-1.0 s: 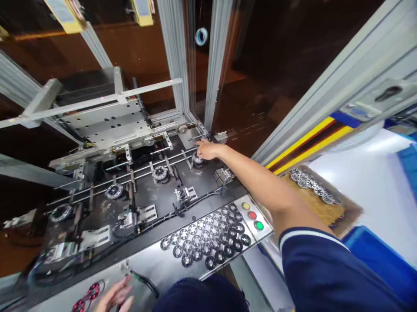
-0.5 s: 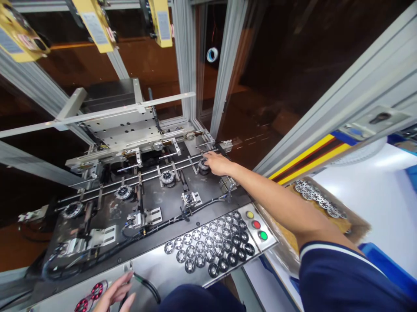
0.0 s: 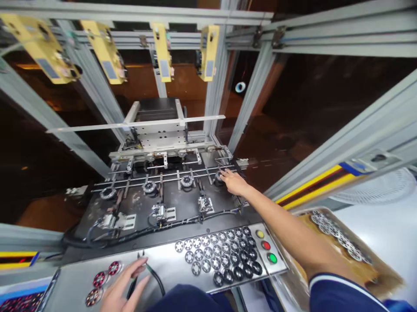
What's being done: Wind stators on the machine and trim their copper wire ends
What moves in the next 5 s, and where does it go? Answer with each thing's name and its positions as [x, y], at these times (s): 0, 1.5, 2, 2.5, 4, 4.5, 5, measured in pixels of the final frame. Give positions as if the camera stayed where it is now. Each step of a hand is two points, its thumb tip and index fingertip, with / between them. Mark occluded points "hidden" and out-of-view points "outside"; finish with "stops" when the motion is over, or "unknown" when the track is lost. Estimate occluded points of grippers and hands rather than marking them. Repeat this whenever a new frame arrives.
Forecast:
right hand: [222, 184]/[218, 177] [265, 274]/[264, 259] [259, 271]/[263, 257] [261, 260]/[265, 250] unknown

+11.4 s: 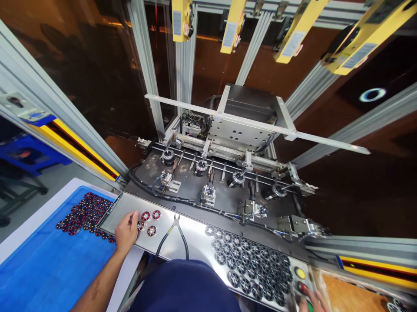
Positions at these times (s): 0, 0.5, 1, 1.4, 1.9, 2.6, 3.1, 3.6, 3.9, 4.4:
left hand: [138, 214]/[136, 213] [129, 214]/[132, 213] [121, 212]/[123, 208] [158, 168]/[159, 159] [169, 165]/[172, 155] [168, 168]/[170, 156] [185, 169]/[184, 158] [202, 179]/[203, 167] [201, 179]/[205, 167] [198, 181]/[204, 168]

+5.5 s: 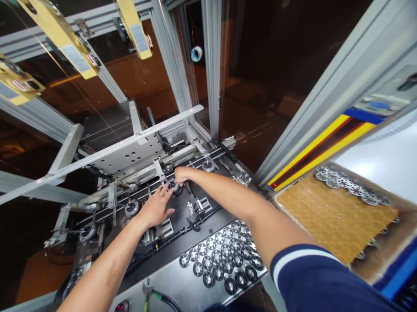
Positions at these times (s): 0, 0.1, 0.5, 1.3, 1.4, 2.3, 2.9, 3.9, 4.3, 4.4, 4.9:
left hand: [170, 208]/[172, 189] [172, 208]/[173, 188] [173, 209]/[174, 188] [203, 185]/[206, 169] [206, 186]/[211, 168] stops
right hand: [167, 175]/[170, 173] [167, 172]/[170, 169] [172, 180]/[175, 179] [210, 164]/[211, 161] [209, 165]/[211, 163] [214, 162]/[216, 160] [213, 161]/[215, 160] [287, 264]/[286, 244] unknown

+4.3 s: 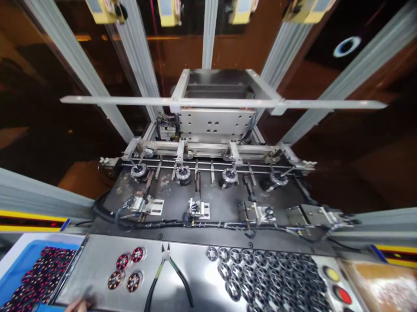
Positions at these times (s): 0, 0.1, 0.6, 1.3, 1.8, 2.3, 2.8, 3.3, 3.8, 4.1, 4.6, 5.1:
copper-wound stator: [115, 280] [115, 280] [115, 280] [115, 291] outside outside hidden outside outside outside outside outside

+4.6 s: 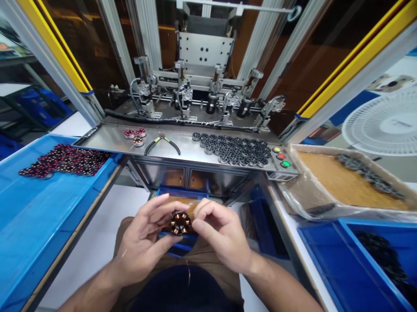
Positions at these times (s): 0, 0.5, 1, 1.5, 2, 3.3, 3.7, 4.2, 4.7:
copper-wound stator: [180, 224] [176, 219] [177, 232] [175, 231] [173, 233] [180, 237] [183, 235] [183, 231] [183, 225]
left hand: [176, 234]/[166, 196] [185, 232]/[179, 207] [181, 237]/[177, 216] [181, 238]/[178, 216] [178, 238]/[175, 214] [185, 251]/[187, 221] [185, 254]/[190, 222] [189, 246]/[175, 219] [170, 244]/[187, 216]
right hand: [191, 222]/[197, 228] [192, 225]/[195, 231] [197, 215]/[196, 223] [198, 217]/[196, 216] [190, 230]/[191, 229] [191, 259]/[188, 234] [192, 253]/[187, 248] [197, 233]/[192, 238] [196, 229]/[191, 236]

